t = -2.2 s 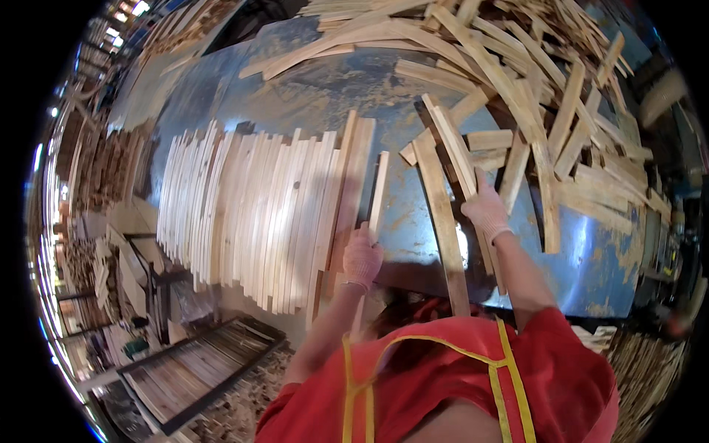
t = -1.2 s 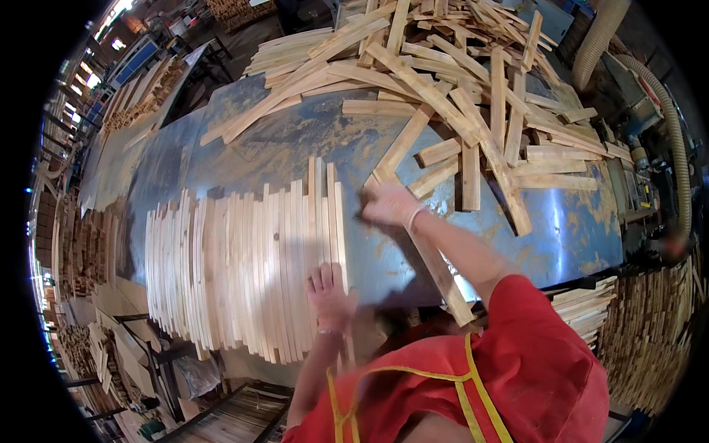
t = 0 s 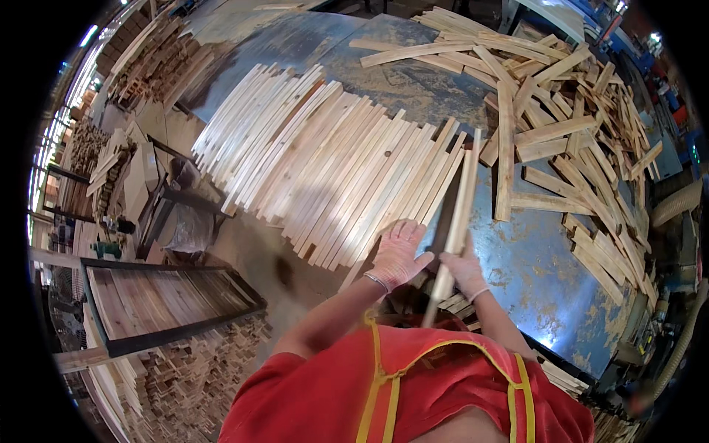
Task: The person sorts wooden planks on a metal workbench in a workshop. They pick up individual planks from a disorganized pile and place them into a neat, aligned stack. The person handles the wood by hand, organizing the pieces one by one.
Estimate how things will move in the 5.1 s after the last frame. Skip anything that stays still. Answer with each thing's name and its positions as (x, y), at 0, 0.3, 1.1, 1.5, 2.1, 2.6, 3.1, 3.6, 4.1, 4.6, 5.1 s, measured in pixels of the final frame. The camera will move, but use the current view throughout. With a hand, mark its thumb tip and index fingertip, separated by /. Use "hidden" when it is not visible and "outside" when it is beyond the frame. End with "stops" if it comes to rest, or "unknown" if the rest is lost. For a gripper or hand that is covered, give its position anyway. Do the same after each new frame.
long wooden plank: (455, 227) (443, 217) hidden hidden hidden hidden hidden hidden hidden hidden hidden
bundle of wooden planks: (404, 199) (404, 199) (402, 194) (333, 143) (288, 137) (320, 128) (328, 43) (301, 130) (297, 134) (284, 132) (284, 132)
left hand: (429, 257)/(420, 227) (429, 264)/(429, 239) (429, 261)/(438, 240) (354, 205)/(361, 182) (231, 183)/(239, 188) (292, 133)/(283, 141) (298, 59)/(285, 52) (272, 134)/(277, 121) (238, 162)/(241, 143) (330, 207)/(342, 180) (364, 202)/(371, 185)
right hand: (441, 255)/(466, 231) (432, 228)/(442, 225) (432, 222)/(440, 232) (357, 159)/(376, 162) (306, 135)/(327, 135) (339, 124)/(362, 123) (361, 47)/(379, 35) (331, 153)/(346, 127) (319, 142)/(331, 142) (455, 133)/(472, 130) (486, 163)/(520, 151)

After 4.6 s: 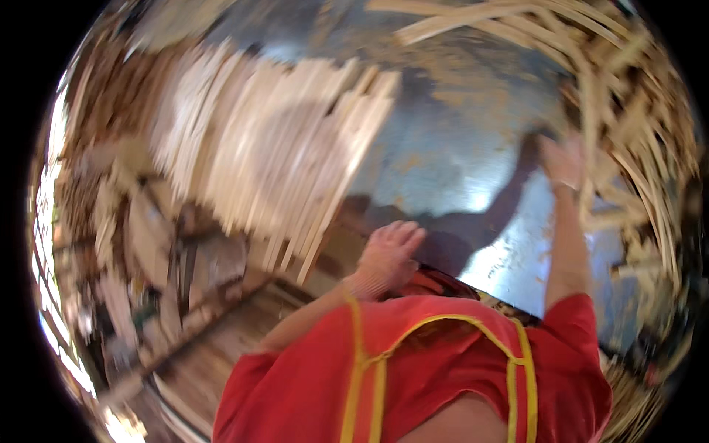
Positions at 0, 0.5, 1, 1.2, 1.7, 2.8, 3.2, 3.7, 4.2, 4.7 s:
wooden plank: hidden (614, 140) (435, 164) (393, 176) (353, 184) hidden hidden hidden hidden hidden
wooden plank: hidden hidden (424, 221) (401, 217) (361, 195) hidden hidden hidden hidden hidden
wooden plank: hidden hidden hidden hidden (579, 156) (535, 179) (461, 189) (373, 184) hidden hidden
wooden plank: hidden hidden hidden hidden (628, 130) (615, 174) (479, 198) (385, 192) hidden hidden
wooden plank: hidden hidden hidden hidden (593, 82) (593, 82) (593, 82) (593, 82) (590, 80) (586, 122)
long wooden plank: hidden hidden hidden hidden hidden hidden hidden (641, 210) (617, 210) (567, 216)
left hand: (411, 261)/(423, 231) (446, 244)/(452, 221) (406, 211)/(410, 206) (367, 245)/(362, 233) (397, 256)/(399, 226) (470, 226)/(470, 208) (429, 264)/(423, 239) (351, 231)/(335, 210) (503, 127)/(495, 101) (466, 156)/(481, 166)
right hand: (540, 144)/(556, 137) (564, 172)/(597, 159) (426, 227)/(426, 207) (397, 225)/(407, 213) (441, 166)/(447, 155) (574, 185)/(577, 169) (421, 277)/(428, 252) (508, 220)/(506, 200) (610, 197)/(629, 195) (550, 236)/(550, 212)

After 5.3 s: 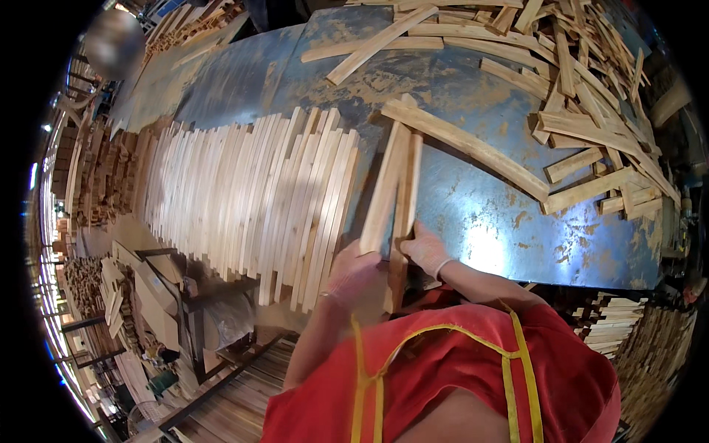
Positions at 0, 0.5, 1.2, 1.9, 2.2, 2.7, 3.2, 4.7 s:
wooden plank: (384, 186) (300, 163) hidden hidden hidden hidden hidden hidden
long wooden plank: (405, 210) (346, 214) (346, 214) hidden hidden hidden hidden hidden
wide wooden plank: (469, 147) (437, 164) (375, 182) (352, 207) (352, 207) (352, 207) (352, 207) hidden
long wooden plank: (593, 188) (593, 188) (593, 188) (588, 205) (544, 224) (484, 270) (421, 236) (376, 206)
wooden plank: (587, 133) (587, 133) (587, 133) (587, 133) (585, 105) (579, 159) (507, 198) (460, 180)
left hand: (375, 257)/(376, 253) (309, 256)/(305, 256) (377, 271)/(368, 251) (449, 255)/(455, 220) (468, 247)/(473, 213) (410, 317)/(414, 314) (378, 302)/(381, 293) (417, 247)/(413, 228)
right hand: (400, 241)/(408, 232) (412, 188)/(409, 157) (372, 238)/(386, 230) (519, 210)/(514, 189) (548, 125)/(549, 99) (539, 155)/(521, 166) (473, 210)/(472, 211) (548, 222)/(543, 215)

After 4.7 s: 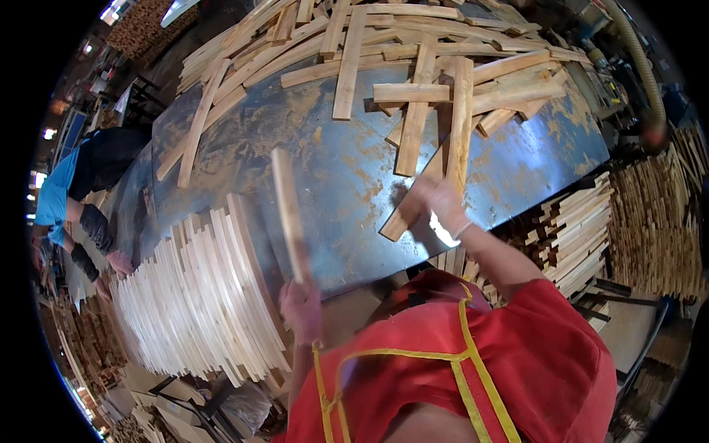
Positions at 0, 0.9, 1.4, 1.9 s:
wooden plank: (290, 219) (264, 281) hidden hidden
wooden plank: (461, 124) (357, 153) (268, 236) (266, 277)
wooden plank: hidden (501, 111) (485, 115) (487, 121)
brownish wooden plank: (419, 193) (419, 193) (419, 193) (367, 219)
left hand: (307, 287)/(293, 274) (360, 240)/(341, 221) (303, 303)/(282, 288) (356, 275)/(332, 248)
right hand: (414, 188)/(411, 183) (494, 106)/(495, 113) (424, 158)/(420, 133) (376, 195)/(374, 176)

